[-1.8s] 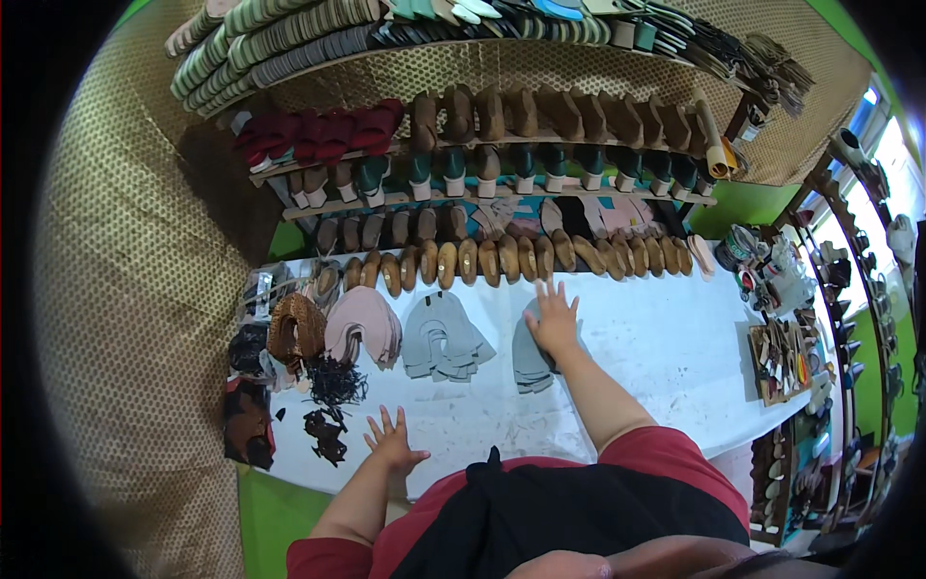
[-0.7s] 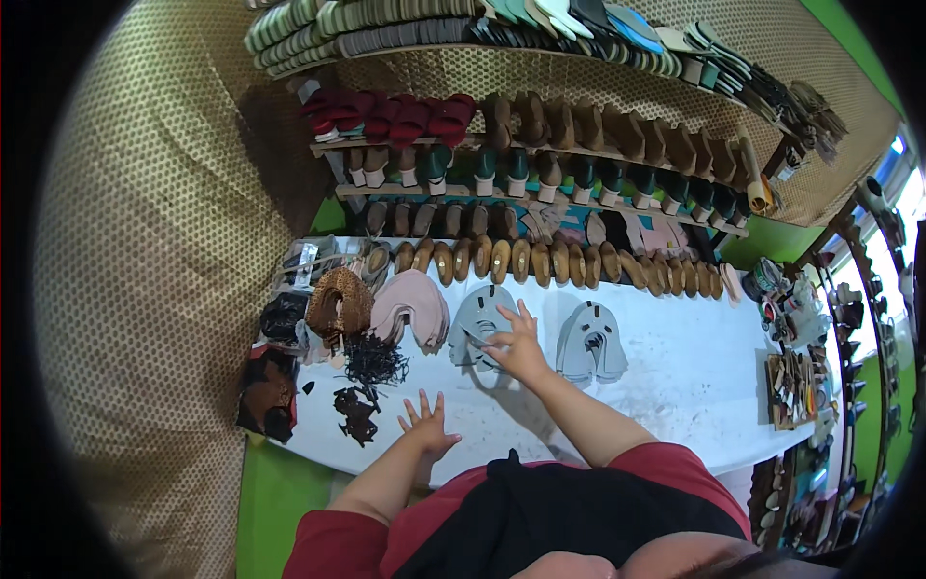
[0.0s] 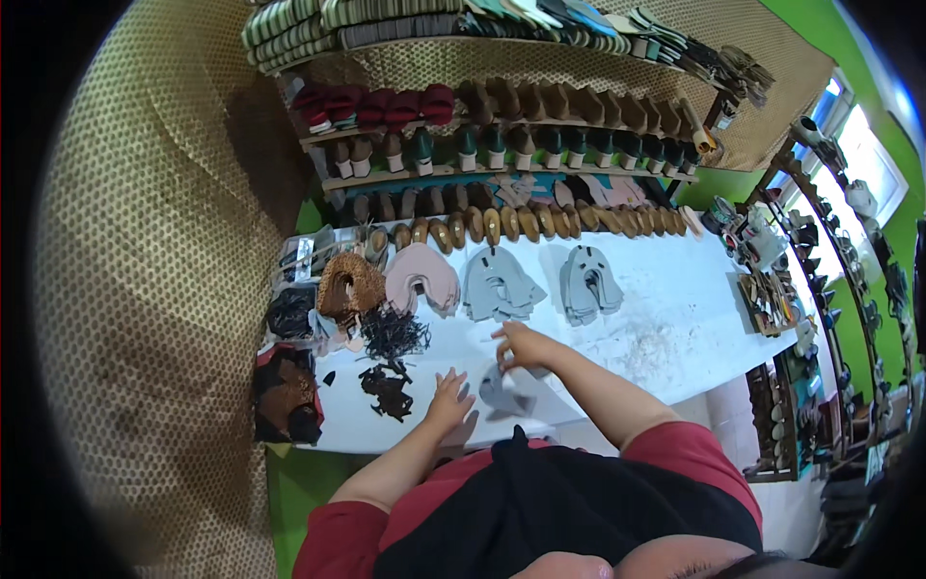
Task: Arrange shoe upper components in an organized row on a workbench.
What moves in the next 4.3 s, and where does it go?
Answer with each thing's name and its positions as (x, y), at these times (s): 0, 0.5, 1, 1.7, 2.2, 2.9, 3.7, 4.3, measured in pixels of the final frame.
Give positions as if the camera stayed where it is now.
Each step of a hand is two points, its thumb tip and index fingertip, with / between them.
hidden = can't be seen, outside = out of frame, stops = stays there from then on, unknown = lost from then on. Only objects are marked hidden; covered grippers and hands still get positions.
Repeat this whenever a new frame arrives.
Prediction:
grey U-shaped shoe upper: (498, 391) (495, 350) (474, 373) stops
left hand: (472, 399)/(462, 373) (371, 414)/(357, 393) (376, 421)/(358, 396) (376, 421)/(362, 397) (374, 422)/(363, 398) (364, 427)/(357, 403) (377, 415)/(373, 398) (471, 376)/(461, 377)
right hand: (503, 371)/(501, 360) (464, 382)/(465, 351) (437, 378)/(441, 366) (385, 412)/(385, 404) (470, 351)/(471, 349) (487, 353)/(487, 354) (489, 379)/(481, 361) (486, 382)/(479, 365)

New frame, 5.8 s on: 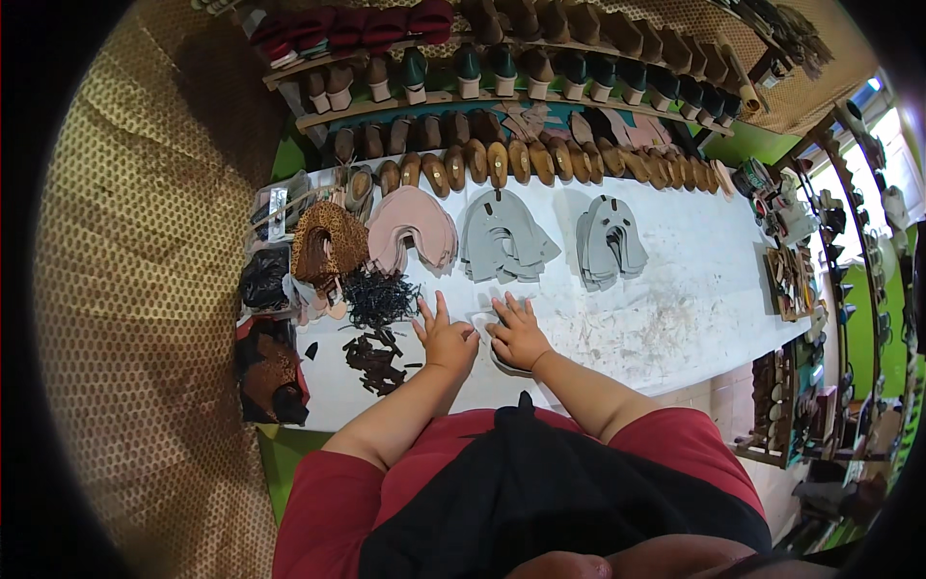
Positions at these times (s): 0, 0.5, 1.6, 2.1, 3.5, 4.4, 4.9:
grey U-shaped shoe upper: (486, 327) (493, 333) (483, 337) (506, 358) (467, 357) (481, 366) (480, 360)
left hand: (477, 337)/(473, 334) (474, 331)/(472, 333) (469, 339)/(464, 335) (477, 361)/(468, 360) (455, 340)/(449, 338) (468, 340)/(467, 335) (470, 343)/(468, 338)
right hand: (495, 342)/(490, 328) (499, 334)/(499, 304) (502, 327)/(503, 324) (543, 369)/(545, 364) (474, 340)/(480, 336) (494, 355)/(484, 344) (497, 351)/(491, 340)

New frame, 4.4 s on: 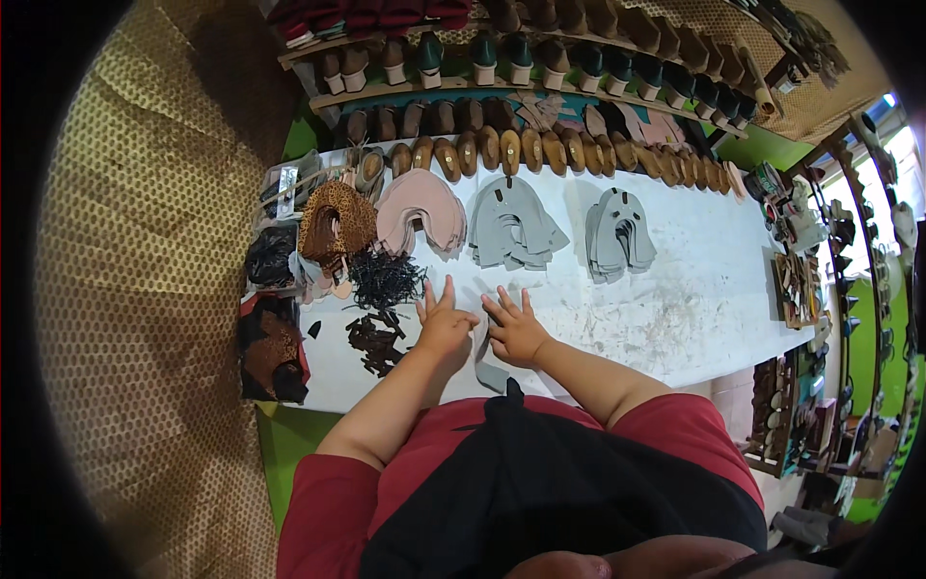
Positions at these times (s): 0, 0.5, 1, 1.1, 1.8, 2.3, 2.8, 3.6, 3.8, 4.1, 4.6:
grey U-shaped shoe upper: (483, 352) (483, 345) (478, 340) (477, 340) (486, 341) (487, 341) (484, 341) (474, 341) (471, 340) (477, 335) (465, 335)
left hand: (472, 325)/(472, 320) (474, 329)/(472, 323) (471, 325)/(469, 324) (471, 326)/(468, 324) (473, 327)/(470, 325) (472, 326)/(468, 320) (469, 326)/(464, 322) (461, 328)/(457, 324) (455, 324)/(452, 309) (477, 350)/(476, 318) (435, 344)/(434, 332)
right hand: (497, 342)/(488, 330) (500, 338)/(495, 327) (502, 332)/(497, 316) (500, 334)/(494, 317) (499, 345)/(499, 333) (498, 343)/(489, 317) (495, 343)/(487, 313) (492, 340)/(487, 314) (493, 338)/(488, 307) (492, 337)/(490, 300) (496, 332)/(499, 296)

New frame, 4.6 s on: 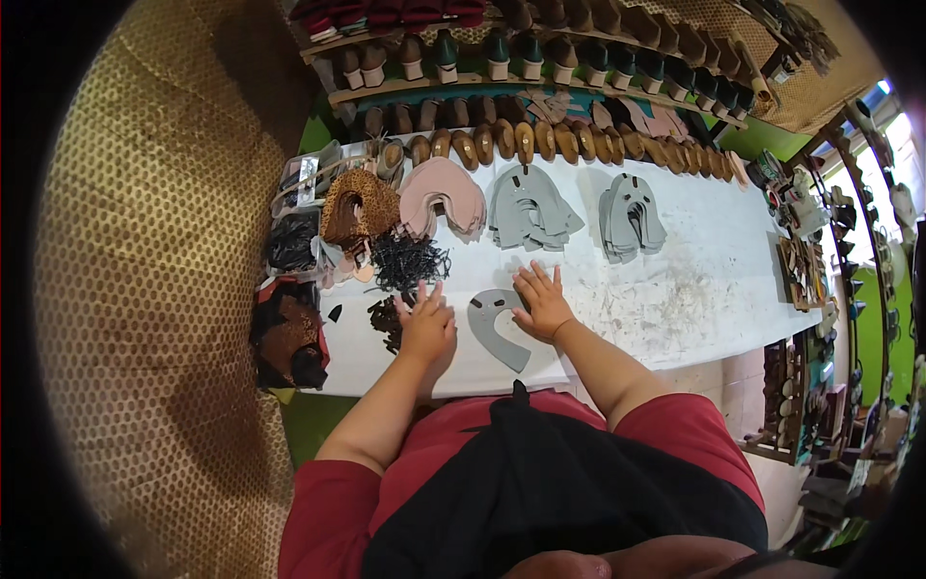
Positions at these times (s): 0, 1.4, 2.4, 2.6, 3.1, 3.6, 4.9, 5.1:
grey U-shaped shoe upper: (485, 317) (490, 309) (486, 309) (490, 309) (504, 307) (504, 309) (484, 309) (477, 312)
small dark brown strip: (499, 303) (498, 301) (497, 300) (499, 301) (509, 297) (502, 300) (481, 304) (478, 305)
left hand: (455, 326)/(453, 314) (473, 333)/(476, 319) (469, 335)/(464, 309) (475, 326)/(471, 311) (475, 329)/(477, 325) (477, 321)/(480, 318) (477, 310)/(467, 300) (474, 311)/(466, 300)
right hand: (515, 312)/(516, 277) (487, 337)/(489, 334) (492, 332)/(493, 320) (496, 344)/(489, 324) (494, 349)/(489, 326) (493, 350)/(491, 332) (513, 323)/(520, 298) (528, 304)/(535, 286)

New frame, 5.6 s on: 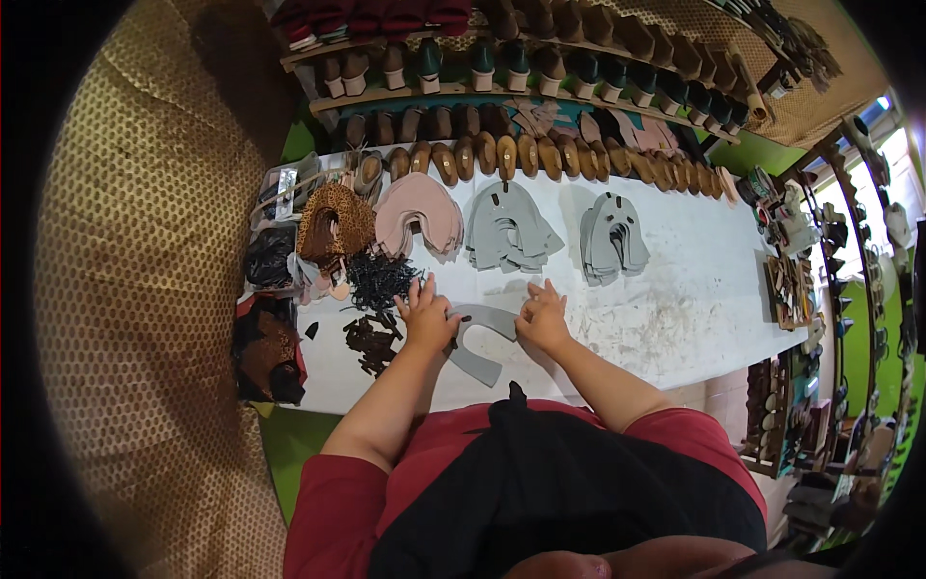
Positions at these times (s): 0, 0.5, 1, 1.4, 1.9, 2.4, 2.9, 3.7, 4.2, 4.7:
left hand: (459, 321)/(449, 298) (475, 343)/(464, 300) (372, 394)/(337, 358) unknown
right hand: (518, 324)/(523, 318) (498, 332)/(502, 297) (464, 370)/(459, 331) (474, 365)/(455, 328) (473, 346)/(460, 314) (481, 356)/(457, 325) (481, 361)/(454, 328) (472, 363)/(453, 322) (478, 369)/(452, 329) (454, 330)/(439, 305)

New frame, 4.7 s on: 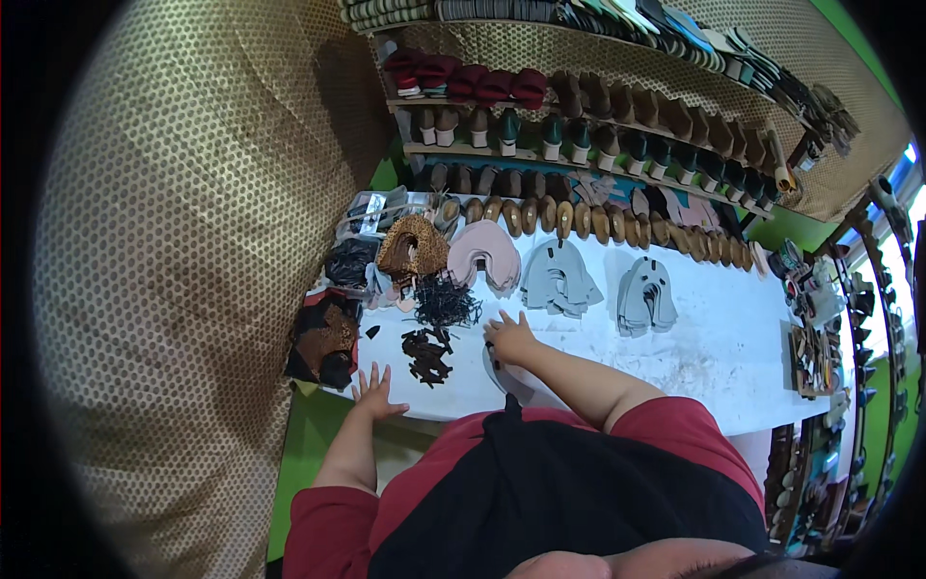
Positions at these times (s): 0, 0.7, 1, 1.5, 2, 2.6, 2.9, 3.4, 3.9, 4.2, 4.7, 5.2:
grey U-shaped shoe upper: (498, 362) (587, 312) (642, 286) (648, 276) stops
grey U-shaped shoe upper: (557, 261) (557, 261) (557, 261) (557, 261) (557, 261) (548, 260) (521, 324) (493, 339) (468, 325) stops
small dark brown strip: hidden hidden hidden hidden hidden hidden hidden hidden hidden (432, 332) (472, 328) (503, 335)
right hand: (496, 360)/(487, 337) (596, 313)/(591, 305) (659, 289)/(657, 282) (620, 289)/(631, 264) (573, 276)/(580, 254) (550, 288)/(554, 281) (541, 320)/(543, 313) (498, 368)/(492, 337) (464, 348)/(454, 336) (444, 345)/(439, 343) (478, 336)/(476, 332) (507, 335)/(503, 326)

